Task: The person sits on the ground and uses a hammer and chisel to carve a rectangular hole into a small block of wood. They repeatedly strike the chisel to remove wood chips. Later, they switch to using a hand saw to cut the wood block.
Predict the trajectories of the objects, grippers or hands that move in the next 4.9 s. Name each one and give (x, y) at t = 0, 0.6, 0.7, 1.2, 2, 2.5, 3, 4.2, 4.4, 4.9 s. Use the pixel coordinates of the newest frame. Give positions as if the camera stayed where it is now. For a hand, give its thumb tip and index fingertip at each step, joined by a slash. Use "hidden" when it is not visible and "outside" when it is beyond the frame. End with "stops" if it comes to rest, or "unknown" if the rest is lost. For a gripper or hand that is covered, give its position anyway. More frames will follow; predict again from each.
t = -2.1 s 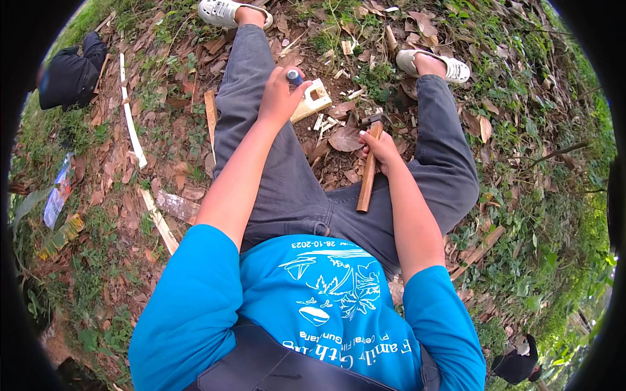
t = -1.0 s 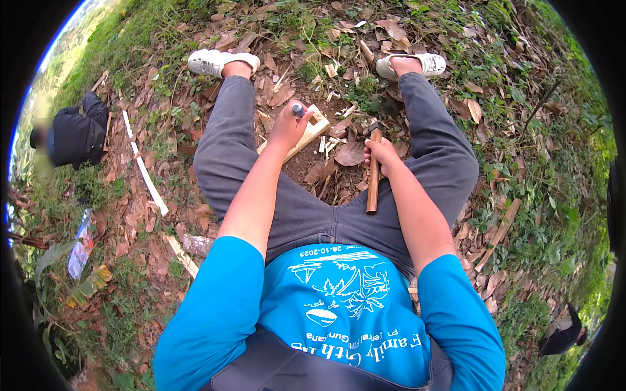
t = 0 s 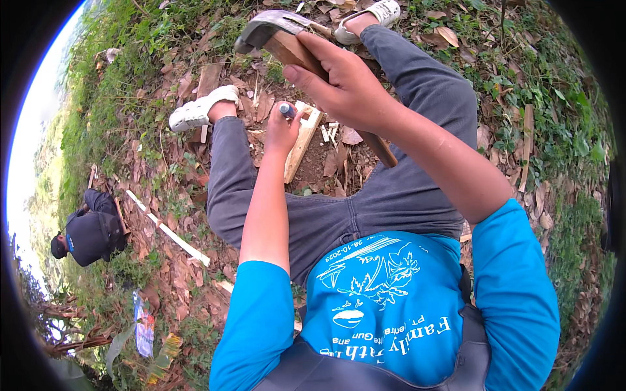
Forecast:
claw hammer with wooden handle: (311, 66) (307, 88) (325, 111) (319, 104) (299, 97) (308, 105) (281, 94) (368, 114) (365, 114) (358, 109)
left hand: (301, 114)/(292, 108) (300, 113)/(292, 106) (297, 114)/(288, 103) (308, 115)/(298, 99) (297, 115)/(291, 99) (299, 118)/(292, 102) (293, 122)/(285, 107) (287, 111)/(281, 109) (287, 111)/(280, 108) (294, 108)/(288, 104)
right hand: (287, 79)/(287, 47) (293, 97)/(292, 71) (314, 118)/(311, 104) (310, 110)/(308, 98) (285, 106)/(288, 95) (298, 111)/(308, 104) (270, 104)/(278, 96) (348, 96)/(350, 101) (346, 98)/(348, 104) (334, 94)/(340, 100)

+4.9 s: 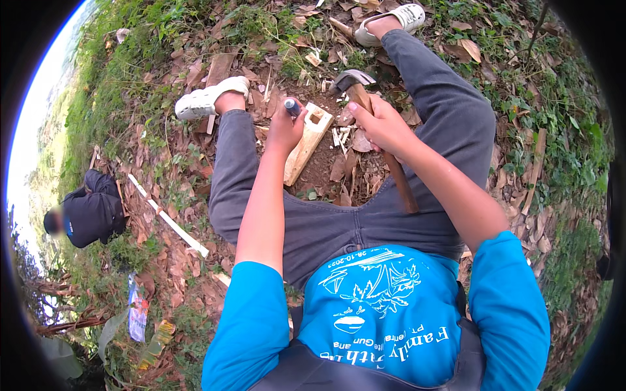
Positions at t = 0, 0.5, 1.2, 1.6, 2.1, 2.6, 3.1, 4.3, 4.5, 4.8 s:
claw hammer with wooden handle: (371, 122) (327, 114) (314, 54) (326, 37) (316, 79) (329, 122) (319, 81) (336, 120) (325, 94) (318, 106)
chisel with blue handle: (293, 110) (303, 109) (302, 111) (298, 114) (295, 119) (309, 110) (298, 122) (304, 123) (301, 124) (295, 126)
left hand: (304, 111)/(297, 107) (314, 111)/(306, 104) (308, 116)/(305, 109) (307, 117)/(303, 113) (304, 120)/(302, 111) (309, 119)/(309, 109) (305, 125)/(304, 118) (311, 127)/(310, 120) (309, 130)/(306, 123) (306, 130)/(305, 124)
right hand: (347, 105)/(353, 110) (307, 107)/(316, 105) (286, 82)/(289, 73) (300, 61)/(307, 61) (294, 97)/(302, 92) (311, 125)/(319, 120) (306, 87)/(317, 92) (321, 114)/(327, 111) (303, 106)/(311, 106) (308, 121)/(312, 118)

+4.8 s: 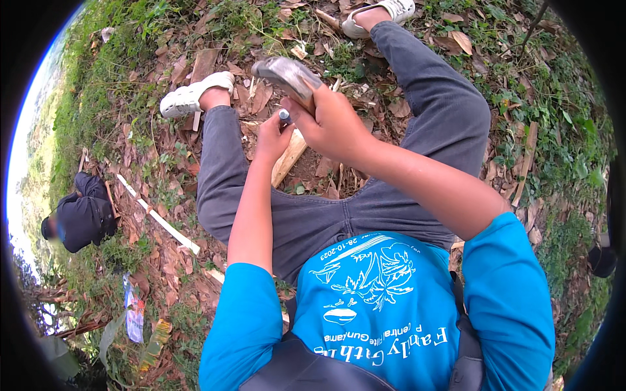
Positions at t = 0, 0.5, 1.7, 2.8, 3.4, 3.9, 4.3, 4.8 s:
claw hammer with wooden handle: (307, 101) (296, 106) (286, 114) (352, 80) (359, 91) (362, 91) (357, 106) (355, 115)
chisel with blue handle: (284, 119) (277, 124) (280, 127) (283, 130) (282, 133) (283, 136) (295, 150) (317, 163)
left hand: (294, 123)/(293, 117) (287, 128)/(283, 118) (292, 127)/(284, 116) (290, 130)/(285, 124) (279, 142)/(270, 141) (281, 144)/(272, 144) (300, 158)/(293, 151) (327, 176)/(312, 159)
right hand: (296, 116)/(301, 113) (287, 116)/(296, 112) (273, 124)/(279, 116) (322, 65)/(332, 74) (337, 74)/(342, 84) (340, 75)/(345, 86) (329, 90)/(337, 99) (328, 100)/(337, 109)

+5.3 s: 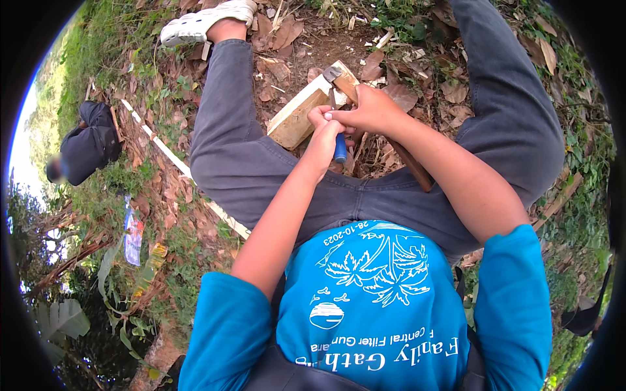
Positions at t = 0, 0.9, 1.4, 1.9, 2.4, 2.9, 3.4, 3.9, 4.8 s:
claw hammer with wooden handle: (370, 112) (323, 111) (389, 119) (442, 104) (425, 89) (475, 123) (452, 123) (441, 118) (428, 114)
chisel with blue handle: (337, 132) (300, 102) (349, 103) (388, 71) (382, 67) (424, 71) (409, 90) (401, 93) (397, 95)
pale wood block with rectangular hole: (308, 108) (309, 102) (314, 100) (311, 93) (315, 94) (302, 72) (339, 66) (344, 50) (322, 53)
left hand: (341, 120)/(334, 110) (318, 80)/(311, 82) (317, 73)/(312, 79) (312, 63)/(310, 70) (332, 108)/(316, 71) (323, 77)/(274, 75) (323, 85)/(294, 48) (329, 61)/(301, 29) (299, 55)/(296, 11)
right hand: (329, 118)/(350, 108) (283, 109)/(301, 90) (365, 121)/(374, 93) (430, 60)/(439, 61) (422, 44)/(427, 51) (502, 76)/(478, 67) (465, 76)/(468, 76) (449, 72)/(454, 70) (419, 81)/(428, 64)

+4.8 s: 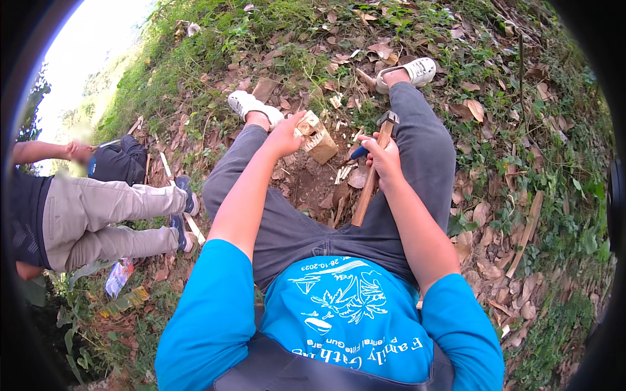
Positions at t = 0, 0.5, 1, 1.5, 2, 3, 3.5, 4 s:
claw hammer with wooden handle: (377, 164) (376, 172) (375, 168) (340, 163) (354, 168) (343, 167) stops
chisel with blue handle: (356, 154) (350, 170) (339, 164) (309, 158) (321, 163) (313, 166) (316, 163) (312, 159)
pale wood block with rectangular hole: (316, 138) (314, 138) (326, 131) (324, 127) (316, 126) (314, 129) (316, 119) (310, 115)
left hand: (303, 137)/(305, 110) (292, 138)/(295, 110) (297, 136)/(302, 108) (304, 131)/(300, 114) (291, 125)/(292, 111) (287, 129)/(291, 115) (286, 108)/(290, 96) (298, 129)/(308, 105)
right hand: (365, 140)/(374, 134) (361, 154)/(371, 144) (351, 152)/(366, 137) (316, 150)/(330, 139) (330, 146)/(345, 140) (319, 154)/(335, 145) (323, 151)/(338, 143) (322, 146)/(339, 138)

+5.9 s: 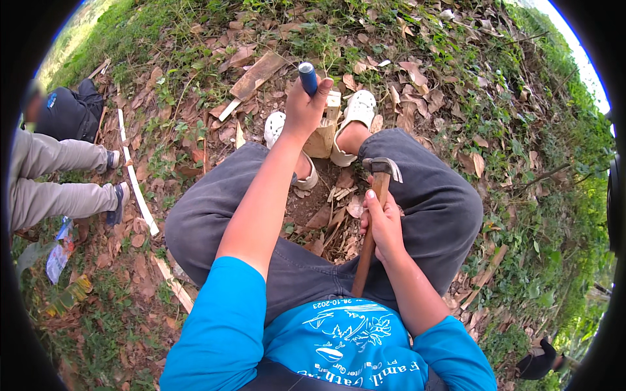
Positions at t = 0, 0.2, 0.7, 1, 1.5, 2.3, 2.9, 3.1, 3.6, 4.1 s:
claw hammer with wooden handle: (374, 217) (384, 216) (421, 125) (438, 110) (387, 124) (381, 161) (392, 195) stops
chisel with blue handle: (311, 90) (321, 92) (328, 103) (325, 103) (333, 105) (328, 114) (285, 103) (299, 113) (303, 86) (315, 73)
left hand: (332, 80)/(321, 89) (338, 94)/(330, 91) (345, 111)/(331, 103) (340, 112)/(328, 104) (346, 113)/(337, 103) (339, 118)/(335, 112) (300, 97)/(295, 101) (298, 94)/(305, 104) (316, 79)/(306, 83) (331, 69)/(313, 73)
right hand: (371, 190)/(367, 191) (376, 187)/(375, 195) (397, 126)/(394, 110) (423, 105)/(413, 102) (362, 121)/(366, 102) (364, 154)/(365, 140) (381, 163)/(383, 165) (373, 166)/(372, 160) (377, 167)/(379, 160) (380, 167)/(378, 155)

